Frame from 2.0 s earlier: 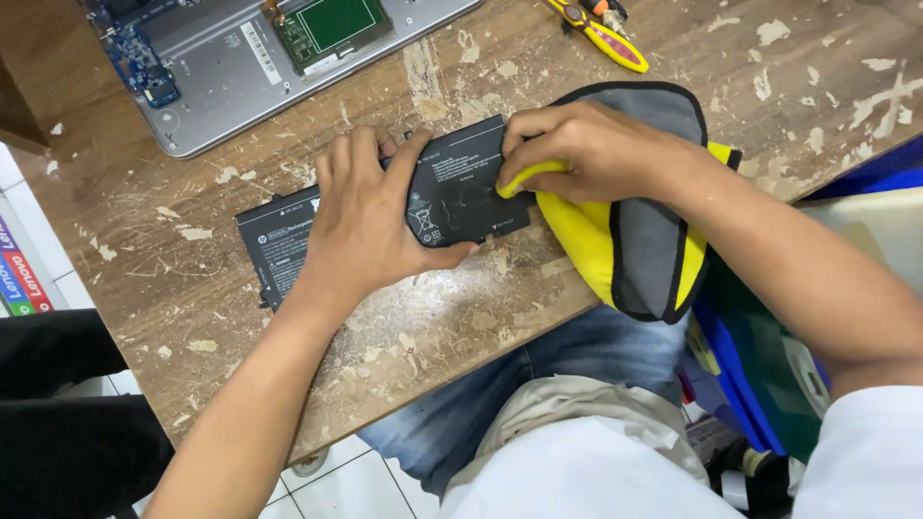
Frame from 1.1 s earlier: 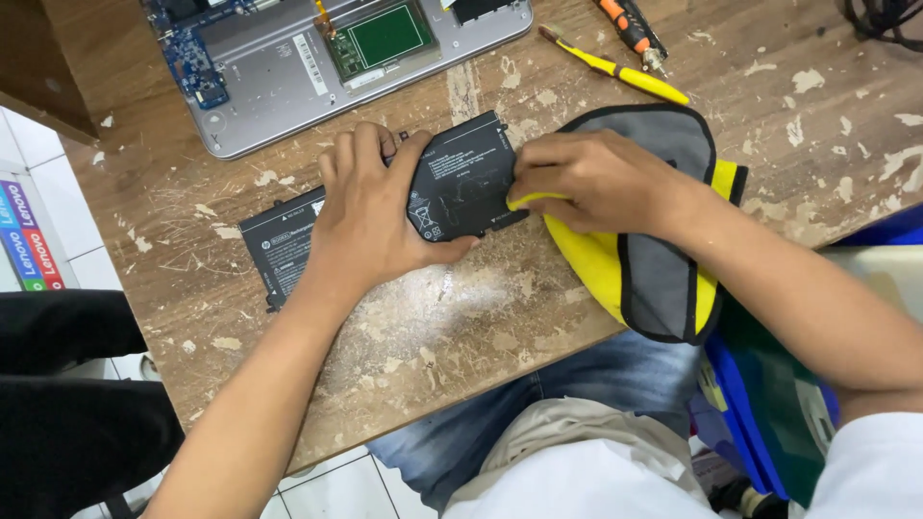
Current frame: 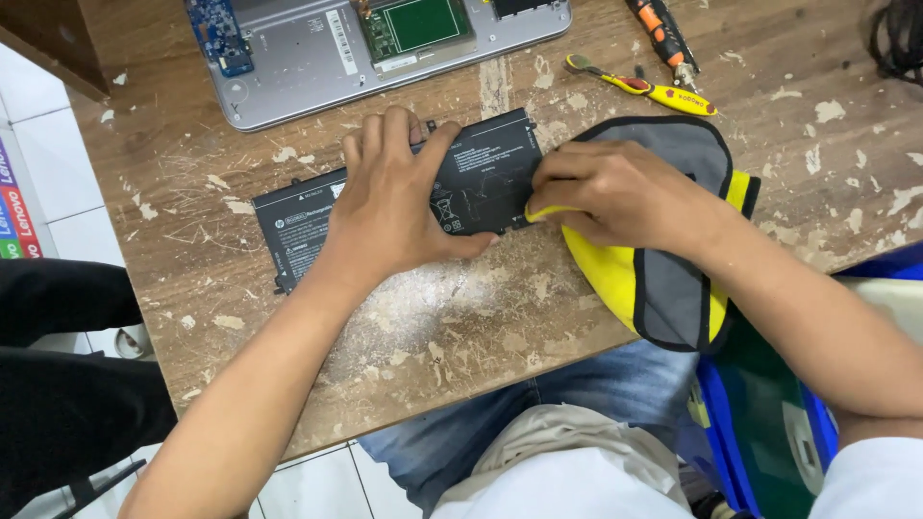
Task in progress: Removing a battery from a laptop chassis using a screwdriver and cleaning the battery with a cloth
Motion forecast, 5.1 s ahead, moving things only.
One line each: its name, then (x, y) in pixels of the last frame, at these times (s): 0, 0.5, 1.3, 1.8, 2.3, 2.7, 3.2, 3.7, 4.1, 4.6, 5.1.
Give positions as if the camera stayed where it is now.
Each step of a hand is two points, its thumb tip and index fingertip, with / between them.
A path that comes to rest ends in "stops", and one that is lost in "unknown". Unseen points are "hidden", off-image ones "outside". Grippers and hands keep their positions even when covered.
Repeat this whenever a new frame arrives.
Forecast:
yellow and grey cloth: (658, 234) (661, 236) (620, 245) (644, 247) (640, 230) (612, 212) (579, 221) (649, 225) (650, 220) (665, 249) (660, 249)
left hand: (491, 244)/(451, 126) (491, 245)/(454, 120) (488, 262)/(469, 131) (484, 260)/(463, 132) (487, 257)/(467, 130) (481, 255)/(453, 122) (480, 254)/(442, 106) (470, 261)/(451, 135) (474, 261)/(461, 144) stops
right hand: (560, 211)/(536, 209) (562, 186)/(546, 181) (525, 211)/(496, 220) (549, 222)/(521, 229) (527, 185)/(515, 178) (491, 138)/(489, 128) (457, 184)/(445, 177) (533, 159)/(531, 152) (540, 139)/(535, 130) (546, 217)/(531, 212) (543, 217)/(530, 210)

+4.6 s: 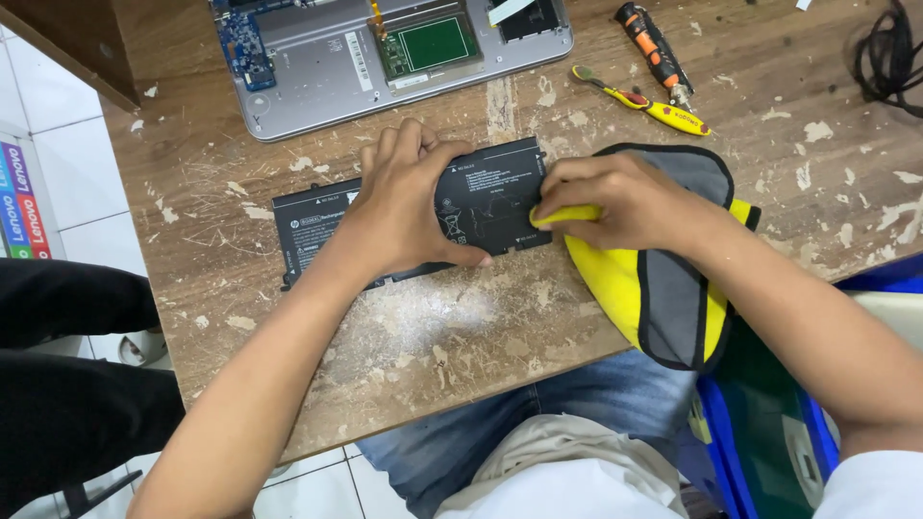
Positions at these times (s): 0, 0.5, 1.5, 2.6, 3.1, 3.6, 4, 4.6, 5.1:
yellow and grey cloth: (663, 257) (659, 257) (587, 243) (575, 235) (547, 235) (597, 236) (610, 255) (612, 261) (650, 256)
left hand: (477, 266)/(466, 156) (474, 265)/(465, 157) (479, 270)/(463, 154) (419, 167)/(417, 104) (396, 163)/(392, 99) (397, 168)/(396, 101) (401, 166)/(400, 101) (409, 163)/(429, 129) (421, 171)/(445, 144)
right hand: (550, 226)/(535, 221) (547, 225)/(534, 219) (474, 222)/(456, 210) (468, 192)/(457, 192) (430, 177)/(422, 167) (487, 164)/(483, 156) (498, 210)/(485, 211) (503, 228)/(484, 235) (541, 240)/(530, 242)

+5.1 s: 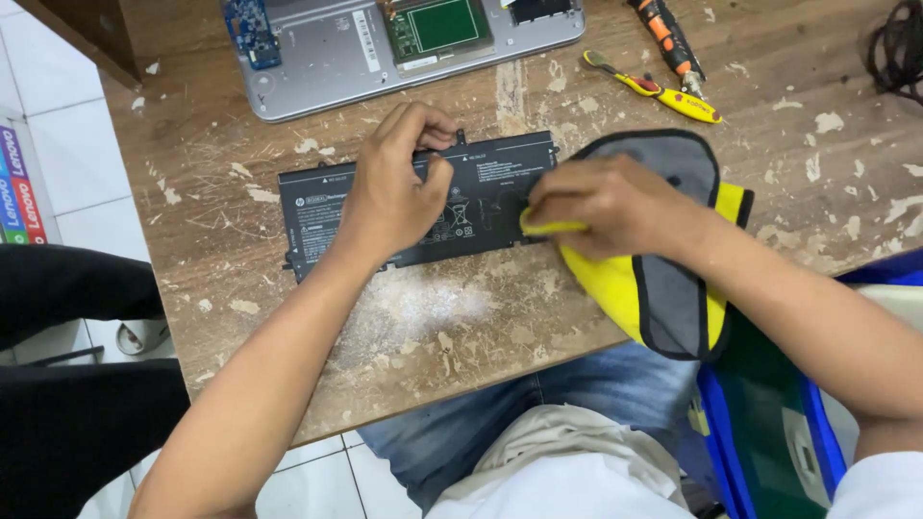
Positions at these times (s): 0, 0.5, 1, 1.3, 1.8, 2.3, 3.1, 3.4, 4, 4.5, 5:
yellow and grey cloth: (658, 245) (673, 242) (665, 227) (621, 220) (565, 244) (556, 230) (559, 261) (550, 270) (569, 259) (649, 254) (619, 200)
left hand: (427, 157)/(453, 129) (451, 167)/(465, 142) (471, 174)/(472, 141) (441, 169)/(463, 128) (386, 124)/(413, 105) (389, 121)/(421, 112) (398, 117)/(431, 122) (405, 128)/(436, 135) (407, 123)/(438, 133) (420, 140)/(440, 137) (479, 276)/(462, 132)
right hand: (548, 229)/(537, 230) (564, 212)/(558, 206) (557, 157)/(543, 155) (507, 164)/(498, 153) (451, 228)/(431, 221) (447, 173)/(434, 163) (448, 249)/(427, 253) (440, 253)/(419, 263) (453, 252)/(440, 256) (554, 219)/(527, 230) (524, 124)/(508, 118)

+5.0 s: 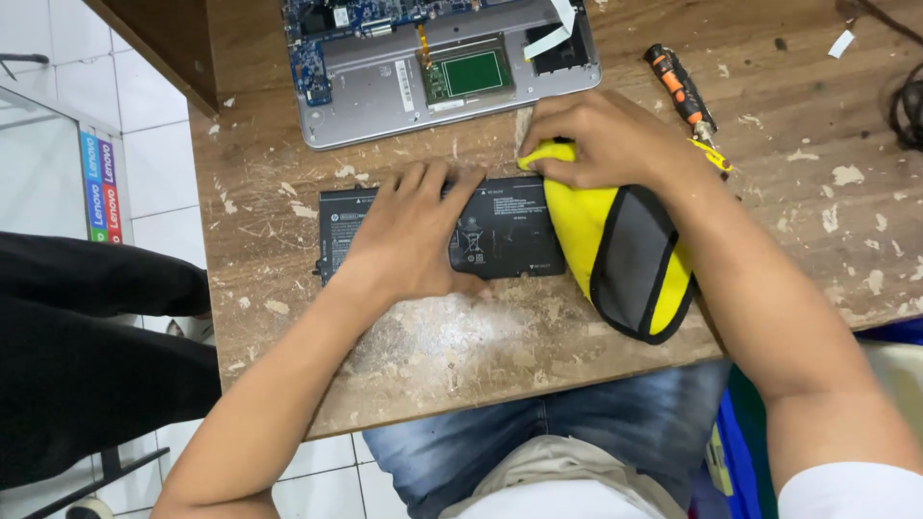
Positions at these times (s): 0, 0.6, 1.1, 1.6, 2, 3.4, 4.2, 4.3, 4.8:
black laptop battery: (447, 231) (434, 244) (467, 176) (477, 187) (480, 178) (472, 179) (459, 165) (460, 165) (462, 155)
yellow and grey cloth: (623, 235) (631, 217) (637, 212) (618, 220) (611, 224) (551, 239) (556, 255) (554, 251) (575, 255)
left hand: (488, 297)/(481, 166) (485, 253)/(450, 189) (445, 149)/(434, 143) (449, 147)/(445, 167) (395, 122)/(462, 136) (412, 132)/(421, 122) (430, 135)/(418, 146) (431, 135)/(425, 142) (436, 129)/(419, 144)
right hand: (537, 162)/(524, 155) (546, 128)/(547, 120) (586, 101)/(584, 93) (519, 152)/(511, 148) (511, 172)/(502, 168) (453, 253)/(445, 250) (461, 272)/(446, 278) (456, 233)/(439, 234) (483, 277)/(474, 287)

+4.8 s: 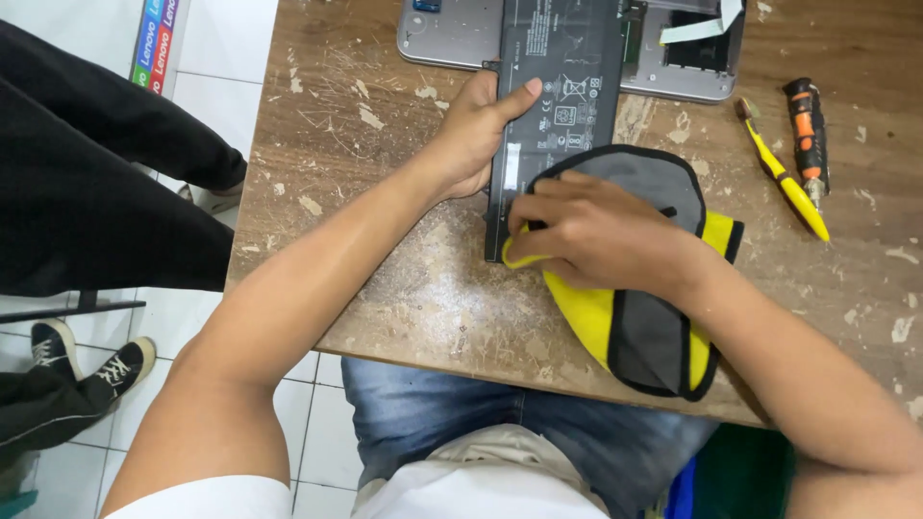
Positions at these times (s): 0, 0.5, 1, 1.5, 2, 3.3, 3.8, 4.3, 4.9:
black laptop battery: (554, 121) (555, 130) (554, 128) (556, 132) (552, 125) (560, 129) (559, 139) (541, 129) (530, 123)
yellow and grey cloth: (637, 268) (619, 245) (687, 243) (677, 241) (629, 246) (635, 223) (638, 218) (661, 225) (665, 238)
left hand: (540, 83)/(513, 93) (540, 87)/(503, 101) (546, 82)/(543, 92) (547, 92)/(525, 101) (536, 83)/(493, 105) (489, 45)/(483, 45) (487, 42)/(485, 46) (508, 58)/(479, 118) (493, 44)/(457, 112)
right hand: (530, 256)/(518, 262) (522, 252)/(507, 263) (612, 250)/(581, 266) (604, 256)/(576, 268) (522, 232)/(507, 236) (568, 130)/(550, 108) (579, 125)/(557, 106) (586, 158)/(561, 154) (582, 181)/(561, 181)

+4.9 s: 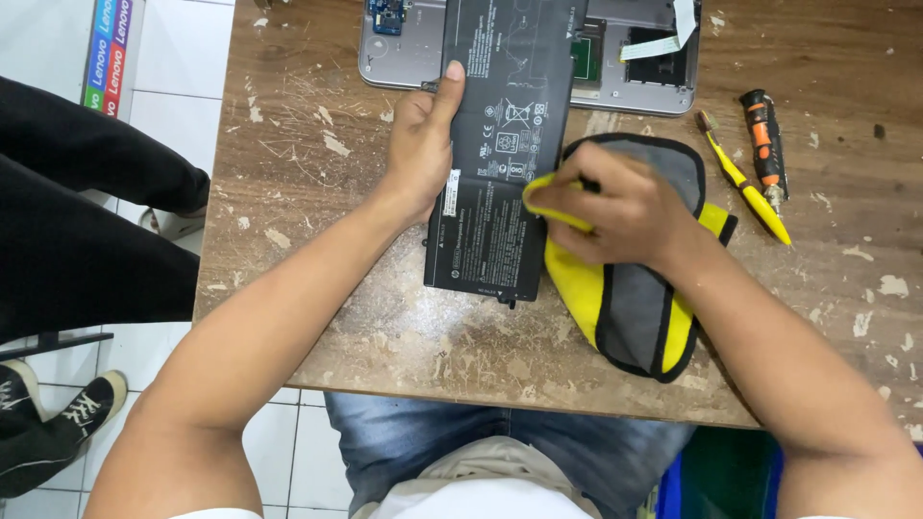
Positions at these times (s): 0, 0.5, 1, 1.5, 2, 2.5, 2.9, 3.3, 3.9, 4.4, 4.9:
black laptop battery: (499, 146) (487, 137) (495, 140) (498, 134) (498, 130) (502, 137) (515, 172) (514, 196) (506, 213) stops
yellow and grey cloth: (637, 255) (635, 264) (625, 267) (593, 266) (637, 274) (652, 269) (639, 243) (624, 244) (620, 241) (610, 252) (633, 232)
left hand: (456, 70)/(425, 137) (442, 58)/(421, 126) (451, 67)/(433, 132) (449, 64)/(435, 133) (449, 64)/(434, 135) (461, 66)/(444, 135) (511, 101)/(464, 146) (516, 91)/(518, 138) (509, 91)/(511, 93) (497, 83)/(506, 84) (537, 132)/(483, 164)
right hand: (554, 201)/(533, 203) (539, 205)/(520, 213) (537, 193)/(514, 196) (486, 186)/(488, 189) (544, 259)/(522, 269) (575, 245)/(548, 252) (561, 159)/(538, 151) (549, 148)/(533, 131) (563, 123)/(555, 100) (533, 159)/(519, 151) (587, 111)/(572, 88)

